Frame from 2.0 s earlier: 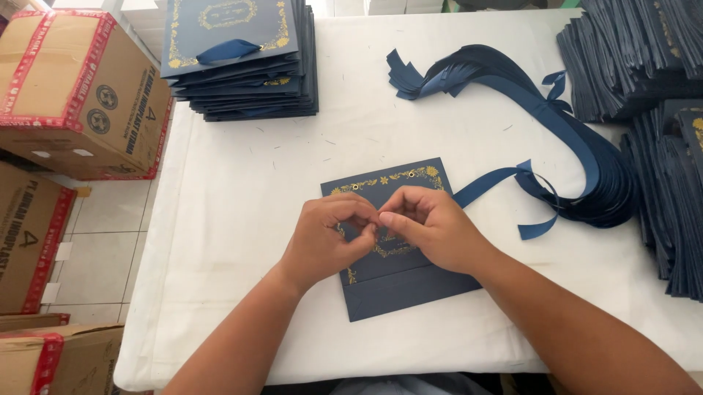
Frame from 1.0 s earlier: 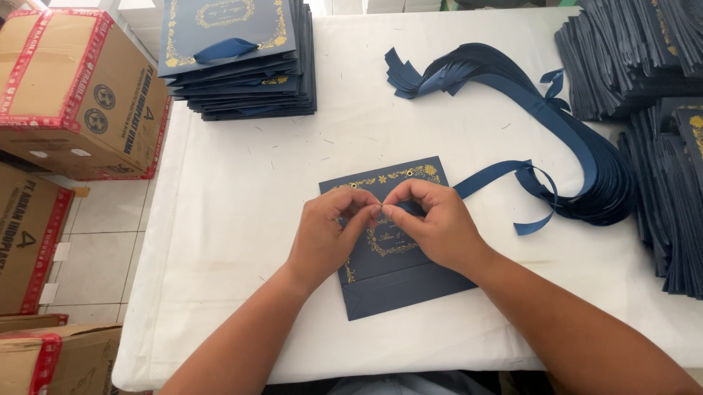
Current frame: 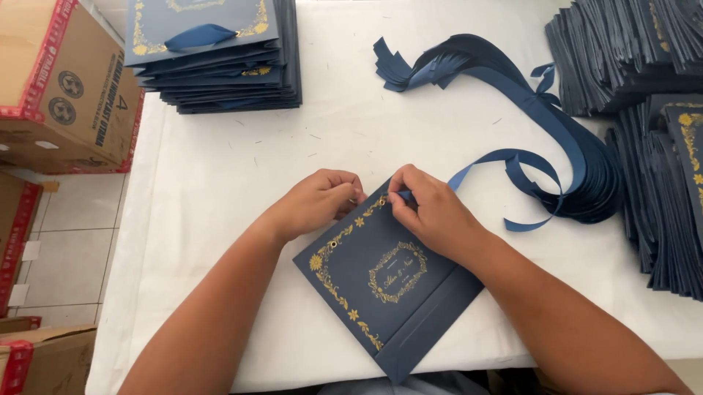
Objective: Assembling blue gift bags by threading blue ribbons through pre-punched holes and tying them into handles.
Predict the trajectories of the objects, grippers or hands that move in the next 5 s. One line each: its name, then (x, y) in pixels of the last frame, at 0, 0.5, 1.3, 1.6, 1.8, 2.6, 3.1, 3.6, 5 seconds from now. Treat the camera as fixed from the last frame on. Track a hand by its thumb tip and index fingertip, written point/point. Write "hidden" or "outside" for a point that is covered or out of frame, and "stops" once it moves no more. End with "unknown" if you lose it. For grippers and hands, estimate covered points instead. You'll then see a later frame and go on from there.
navy gift bag with gold floral print: (393, 274) (392, 274) (398, 277) (398, 278) (398, 277) (399, 277) (377, 288) (370, 293) (374, 297)
blue satin ribbon: (494, 156) (487, 158) (492, 156) (492, 156) (491, 156) (500, 157) (498, 165) (486, 169) (313, 150)
left hand: (361, 193)/(368, 210) (361, 205)/(379, 195) (381, 212)/(390, 175) (383, 212)/(389, 172) (380, 211)/(389, 175) (367, 208)/(387, 165) (354, 201)/(372, 150) (326, 171)/(331, 123) (317, 128)/(333, 146)
right hand: (390, 194)/(396, 195) (390, 198)/(399, 199) (385, 205)/(394, 206) (386, 206)/(394, 208) (386, 207)/(393, 209) (404, 184)/(394, 173) (401, 191)/(390, 186) (398, 196)/(385, 193) (387, 181)/(381, 180)

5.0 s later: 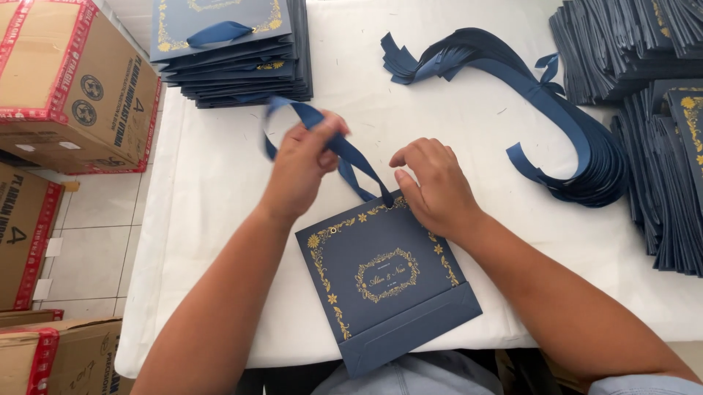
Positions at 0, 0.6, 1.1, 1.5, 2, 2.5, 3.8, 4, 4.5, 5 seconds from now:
navy gift bag with gold floral print: (388, 279) (390, 277) (468, 244) (465, 248) (460, 255) stops
blue satin ribbon: (330, 137) (303, 148) (368, 143) (356, 140) (399, 189) (443, 171) (428, 187) (425, 204) (423, 207) (421, 209)
left hand: (333, 116)/(348, 132) (215, 89)/(238, 89) (309, 111)/(342, 116) (271, 98)/(297, 77) (400, 176)/(405, 160) (398, 171)/(404, 153) (401, 174)/(403, 157) (401, 173)/(403, 163) stops
right hand: (399, 167)/(394, 167) (409, 203)/(409, 192) (480, 142)/(468, 144) (456, 134)/(432, 151) (413, 191)/(393, 156) (456, 170)/(459, 187) (404, 181)/(411, 163) (412, 172)/(411, 165) (411, 170)/(409, 173) (411, 170)/(410, 176)

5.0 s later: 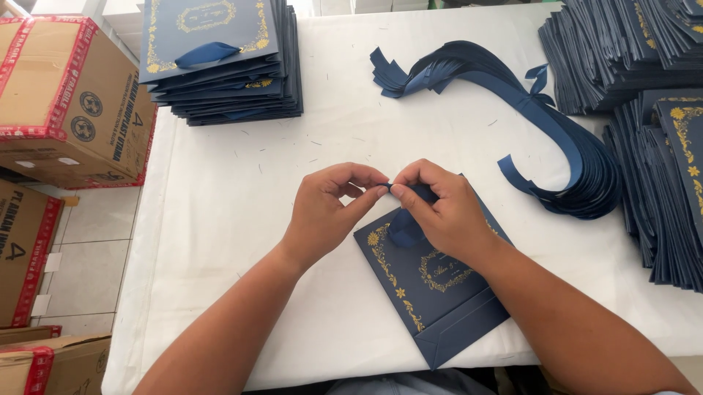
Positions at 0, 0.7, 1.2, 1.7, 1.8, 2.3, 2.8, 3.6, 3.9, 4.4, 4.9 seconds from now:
blue satin ribbon: (405, 224) (403, 227) (403, 231) (403, 225) (403, 225) (400, 226) (400, 226) (413, 209) (469, 208) (386, 189) (385, 193)
left hand: (386, 190)/(386, 179) (385, 191)/(384, 183) (386, 193)/(387, 190) (383, 205)/(389, 198) (383, 208)/(390, 201) (385, 198)/(386, 185) (384, 197)/(387, 189) (391, 225)/(382, 199) (390, 238)/(378, 221) (363, 219)/(372, 220) (364, 229)/(379, 224)
right hand: (395, 185)/(394, 190) (395, 191)/(394, 187) (396, 188)/(392, 187) (403, 181)/(394, 203) (396, 193)/(392, 201) (393, 194)/(396, 196) (396, 192)/(398, 197) (428, 178)/(423, 173) (507, 113)/(507, 121) (391, 225)/(393, 224) (388, 230)/(393, 230)

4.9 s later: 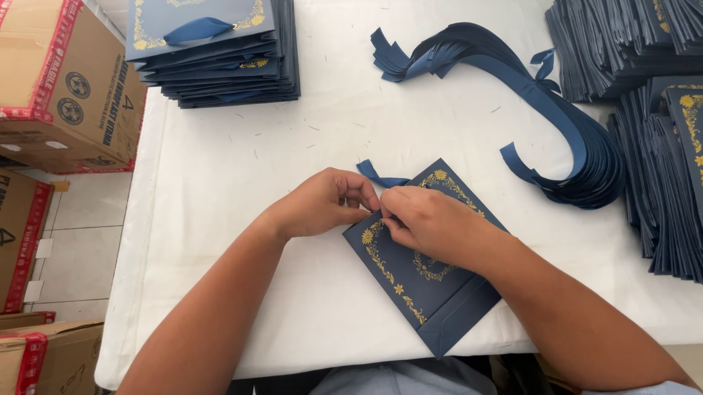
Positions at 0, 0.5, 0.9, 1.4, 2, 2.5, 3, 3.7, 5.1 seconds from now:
navy gift bag with gold floral print: (438, 257) (437, 256) (436, 252) (379, 289) (384, 292) (413, 269) (418, 270) (404, 250) (404, 250)
blue satin ribbon: (387, 181) (385, 181) (403, 217) (370, 228) (390, 258) (416, 219) (411, 207) (403, 206) (398, 185)
left hand: (365, 218)/(380, 213) (369, 221)/(377, 211) (368, 207)/(382, 193) (302, 160)/(303, 141) (360, 206)/(332, 200) (376, 219)/(349, 192) (379, 184)/(341, 184) (354, 160)/(345, 163) (393, 111)/(389, 97)
right hand: (389, 219)/(394, 219) (390, 221)/(393, 222) (389, 252)/(384, 188) (372, 266)/(361, 205) (384, 212)/(390, 208) (414, 135)/(416, 138) (421, 121)/(445, 152) (404, 150)/(411, 159) (408, 132)/(418, 97)

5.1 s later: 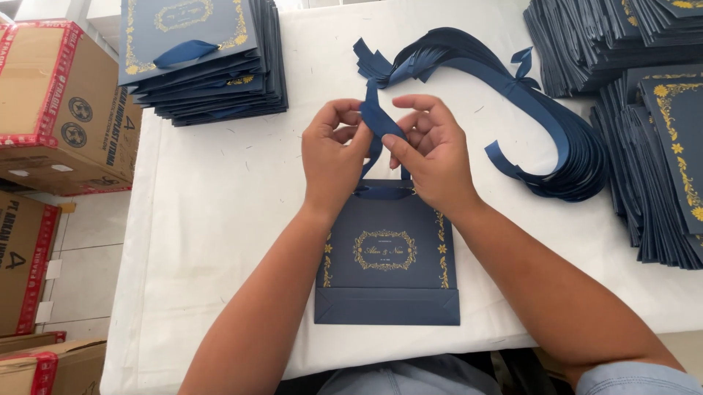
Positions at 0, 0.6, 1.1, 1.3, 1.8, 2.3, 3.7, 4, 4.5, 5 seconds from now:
blue satin ribbon: (382, 189) (392, 177) (398, 177) (397, 177) (396, 176) (393, 177) (380, 167) (389, 157) (386, 160) (376, 157)
left hand: (373, 118)/(368, 105) (380, 128)/(391, 128) (381, 128)/(391, 135) (382, 125)/(391, 121) (378, 141)/(385, 122) (379, 151)/(386, 128) (376, 116)/(382, 118) (377, 115)/(379, 116) (378, 119)/(378, 119) (369, 110)/(372, 111)
right hand: (387, 137)/(394, 103) (387, 132)/(388, 145) (382, 137)/(385, 135) (379, 136)/(383, 141) (383, 143)/(386, 146) (380, 154)/(385, 153) (387, 143)/(400, 143) (362, 158)/(388, 131) (354, 155)/(376, 148) (377, 142)/(381, 139)

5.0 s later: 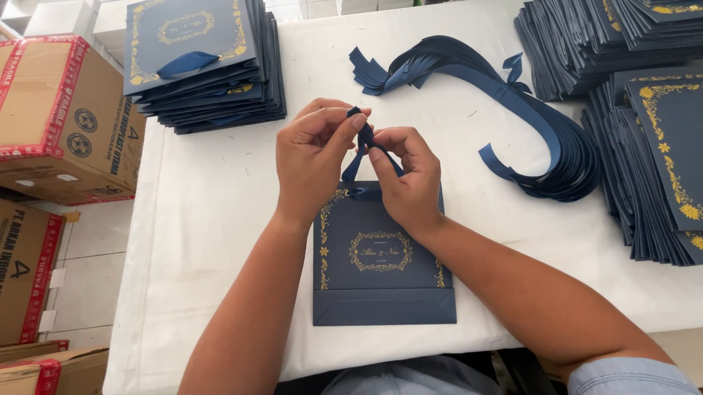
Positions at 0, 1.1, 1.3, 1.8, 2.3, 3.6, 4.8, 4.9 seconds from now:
navy gift bag with gold floral print: (381, 252) (389, 244) (391, 227) (387, 225) (394, 216) (384, 224) (383, 240) (383, 240)
blue satin ribbon: (371, 159) (356, 141) (362, 136) (368, 161) (372, 158) (360, 150) (362, 170) (362, 168)
left hand: (363, 115)/(366, 115) (318, 101)/(327, 110) (330, 104)/(336, 109) (351, 141)/(349, 94) (357, 149)/(357, 102) (350, 153)/(341, 71) (346, 151)/(339, 72) (337, 147)/(338, 71)
right hand: (372, 145)/(376, 142) (369, 152)/(357, 173) (365, 150)/(361, 138) (372, 152)/(353, 141) (362, 149)/(367, 154) (376, 146)/(370, 156) (359, 163)/(371, 165) (361, 162)/(373, 166)

